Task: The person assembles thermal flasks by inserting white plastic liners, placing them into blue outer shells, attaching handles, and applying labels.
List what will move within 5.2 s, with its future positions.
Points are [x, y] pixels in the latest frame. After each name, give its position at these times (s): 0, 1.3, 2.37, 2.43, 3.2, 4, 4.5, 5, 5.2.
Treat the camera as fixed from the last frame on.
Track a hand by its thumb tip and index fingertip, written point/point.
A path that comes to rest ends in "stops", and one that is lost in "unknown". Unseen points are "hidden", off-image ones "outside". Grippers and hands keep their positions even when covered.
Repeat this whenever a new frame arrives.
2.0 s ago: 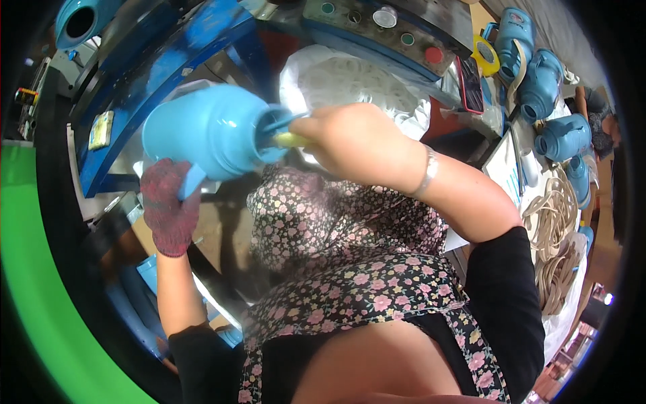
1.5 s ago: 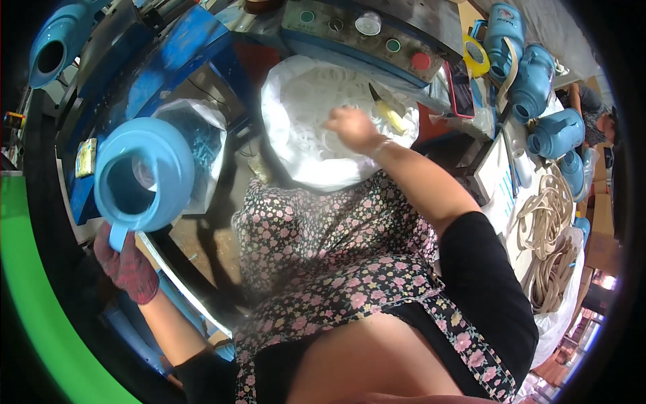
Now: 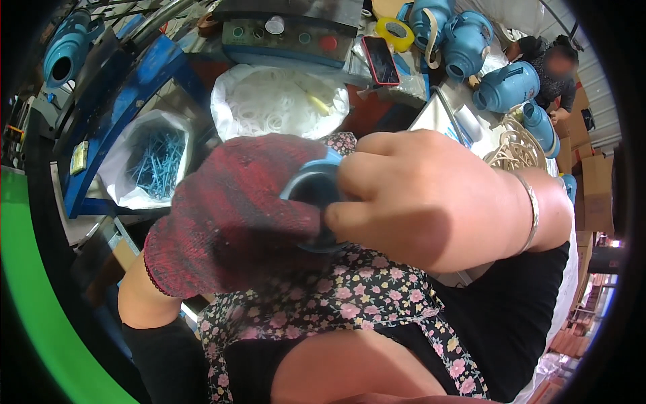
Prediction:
blue flask shell: [318, 197] [208, 25] [63, 56] stops
blue flask shell: [69, 47] [39, 92] [61, 217] [46, 210] [453, 113] outside outside stops
blue flask shell: hidden outside outside outside outside [209, 190] [259, 178] [284, 176] [306, 192]
cream arched handle: hidden hidden hidden hidden hidden hidden hidden [519, 162] [522, 98]
left hand: [310, 240]/[330, 209] [59, 142]/[55, 143] [60, 237]/[45, 217] [61, 204]/[42, 174] outside [114, 243]/[106, 239] [171, 146]/[171, 133] [205, 155]/[206, 138] [225, 168]/[221, 130]
right hand: [374, 222]/[357, 209] [313, 43]/[308, 37] [75, 226]/[16, 151] [97, 218]/[28, 121] [479, 210]/[464, 179] outside [413, 111]/[415, 103] [518, 174]/[520, 165] [518, 113]/[526, 104]

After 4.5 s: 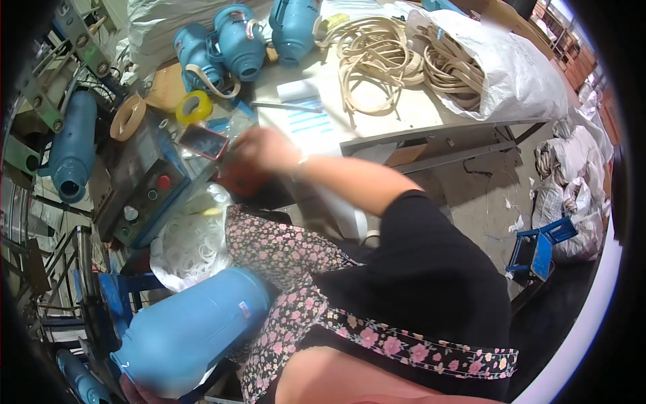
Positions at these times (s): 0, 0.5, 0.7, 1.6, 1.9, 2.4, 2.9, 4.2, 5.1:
blue flask shell: [192, 331] [212, 309] [211, 318] [195, 323] [204, 322] [237, 289] [219, 270] [339, 3] outside
cream arched handle: hidden [357, 58] [263, 36] [105, 255] [106, 252] [115, 245] [102, 231] hidden hidden
left hand: [143, 356]/[134, 351] [167, 341]/[155, 334] [169, 345]/[145, 331] [174, 329]/[168, 312] [163, 328]/[159, 304] [173, 323]/[160, 301] [147, 299]/[145, 292] [197, 332]/[196, 333] outside
right hand: [244, 154]/[241, 145] [371, 64]/[363, 57] [265, 56]/[261, 38] [149, 258]/[156, 262] [156, 256]/[166, 256] [185, 246]/[182, 241] [165, 201]/[164, 228] [345, 11]/[354, 3] [265, 196]/[255, 188]

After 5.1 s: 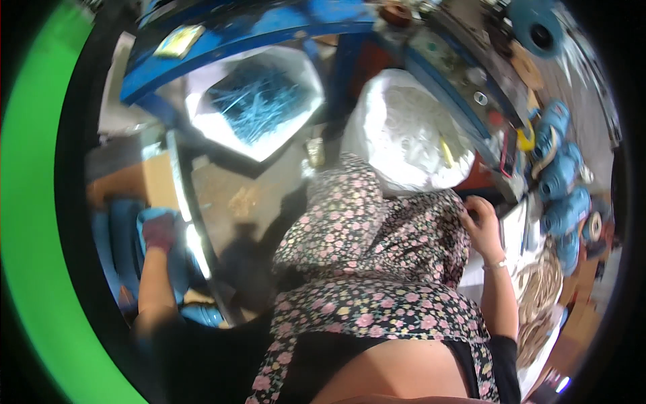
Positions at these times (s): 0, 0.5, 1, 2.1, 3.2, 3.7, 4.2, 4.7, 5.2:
blue flask shell: [167, 252] [572, 251] [512, 246] [564, 225] [445, 209] [470, 248] [481, 174] [323, 69] [354, 56]
yellow-handled knife: [445, 149] [445, 149] [445, 149] hidden [466, 161] [440, 222] [428, 225] [450, 138] [451, 143]
left hand: [176, 223]/[167, 220] [440, 331]/[447, 271] [405, 232]/[399, 198] [480, 230]/[487, 209] [285, 208]/[284, 172] [294, 219]/[305, 198] [319, 218]/[331, 204] [233, 119]/[217, 102] [238, 128]/[221, 108]
right hand: [463, 215]/[468, 206] [466, 205]/[470, 197] [499, 253]/[502, 243] [524, 197]/[525, 180] [470, 171]/[465, 152] [454, 222]/[456, 211] [438, 235]/[428, 223] [446, 148]/[447, 138] [423, 163]/[420, 162]

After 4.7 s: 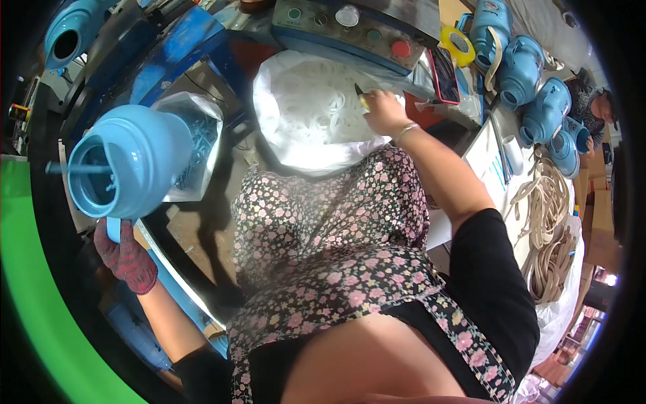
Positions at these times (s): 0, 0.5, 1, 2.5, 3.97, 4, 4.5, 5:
blue flask shell: [73, 32] [73, 32] [73, 32] [73, 32] [73, 32] [73, 32] hidden [35, 209]
blue flask shell: [131, 162] [138, 165] [171, 153] [437, 281] [409, 249] [408, 248] [404, 66] [91, 6]
small barcode label: hidden hidden hidden hidden hidden hidden outside [35, 133]
white plastic ring: hidden [347, 136] hidden [430, 288] [426, 217] [428, 219] hidden hidden
left hand: [127, 216]/[110, 209] [131, 225]/[110, 218] [166, 210]/[151, 198] [410, 314]/[435, 281] [399, 276]/[407, 245] [394, 273]/[402, 243] [84, 46]/[71, 38] [67, 314]/[54, 316]
right hand: [367, 111]/[364, 99] [350, 137]/[348, 137] [172, 77]/[122, 73] [467, 296]/[467, 298] [443, 251]/[438, 243] [444, 253]/[440, 243] [550, 149]/[541, 117] outside

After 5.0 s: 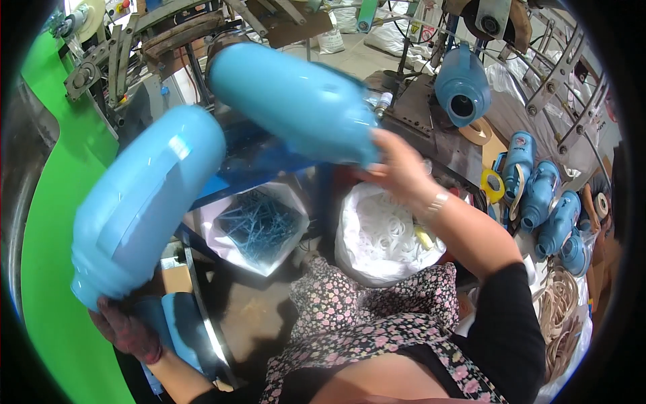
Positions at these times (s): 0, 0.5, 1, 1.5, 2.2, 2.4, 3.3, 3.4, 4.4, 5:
blue flask shell: [146, 202] [187, 267] [482, 233] [506, 251] [461, 83] [454, 83] stops
blue flask shell: [462, 86] [462, 86] [462, 86] [460, 115] [372, 308] [438, 313] [447, 298] [444, 289] [390, 294] [395, 273]
blue flask shell: [293, 101] [233, 70] [193, 98] stops
cream arched handle: hidden hidden hidden hidden hidden hidden [551, 269] [561, 253] [420, 181] [432, 185]
left hand: [118, 299]/[103, 291] [132, 329]/[127, 316] [434, 161]/[440, 142] [405, 151]/[388, 133] [193, 334]/[187, 319] [293, 265]/[290, 244] [330, 263]/[335, 244] [369, 249]/[366, 217] [377, 242]/[385, 214] [397, 220]/[402, 219]
right hand: [372, 135]/[364, 132] [247, 71]/[246, 91] [532, 284]/[548, 251] [523, 316]/[515, 296] [457, 98]/[434, 93] [431, 171]/[417, 170] [537, 297]/[539, 297] [555, 269]/[551, 279] [438, 243]/[433, 237] [482, 246]/[475, 214]

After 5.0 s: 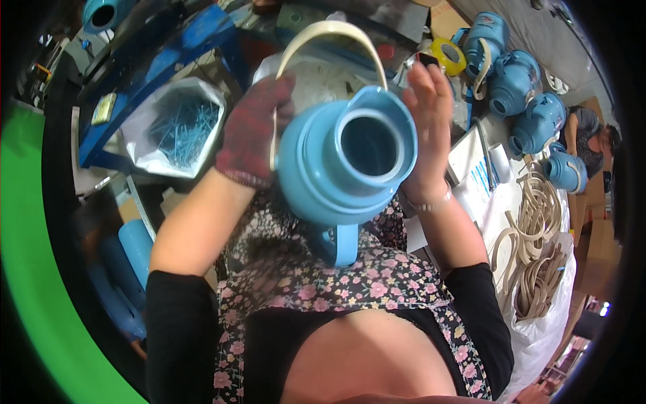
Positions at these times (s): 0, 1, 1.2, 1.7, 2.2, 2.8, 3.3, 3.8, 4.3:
blue flask shell: [343, 162] [559, 161] stops
blue flask shell: hidden [142, 369] [142, 369] [162, 353] [188, 329] [218, 162] [289, 166] [279, 125] [196, 85]
yellow-handled knife: [364, 107] [364, 107] [364, 107] [364, 107] [364, 107] [363, 96] [325, 147] [343, 155] [356, 99]
left hand: [284, 80]/[301, 81] [214, 215]/[203, 206] [185, 307]/[180, 308] [204, 332]/[191, 331] [178, 328]/[166, 316] [150, 259]/[132, 240] [204, 209]/[207, 179] [242, 205]/[239, 190] [172, 159]/[158, 146]
right hand: [428, 116]/[417, 74] [504, 153]/[508, 142] [475, 124]/[470, 115] [452, 96]/[443, 88] [410, 161]/[408, 161] [365, 106]/[365, 103] [361, 143]/[337, 130] [363, 163]/[362, 155] [359, 114]/[361, 105]

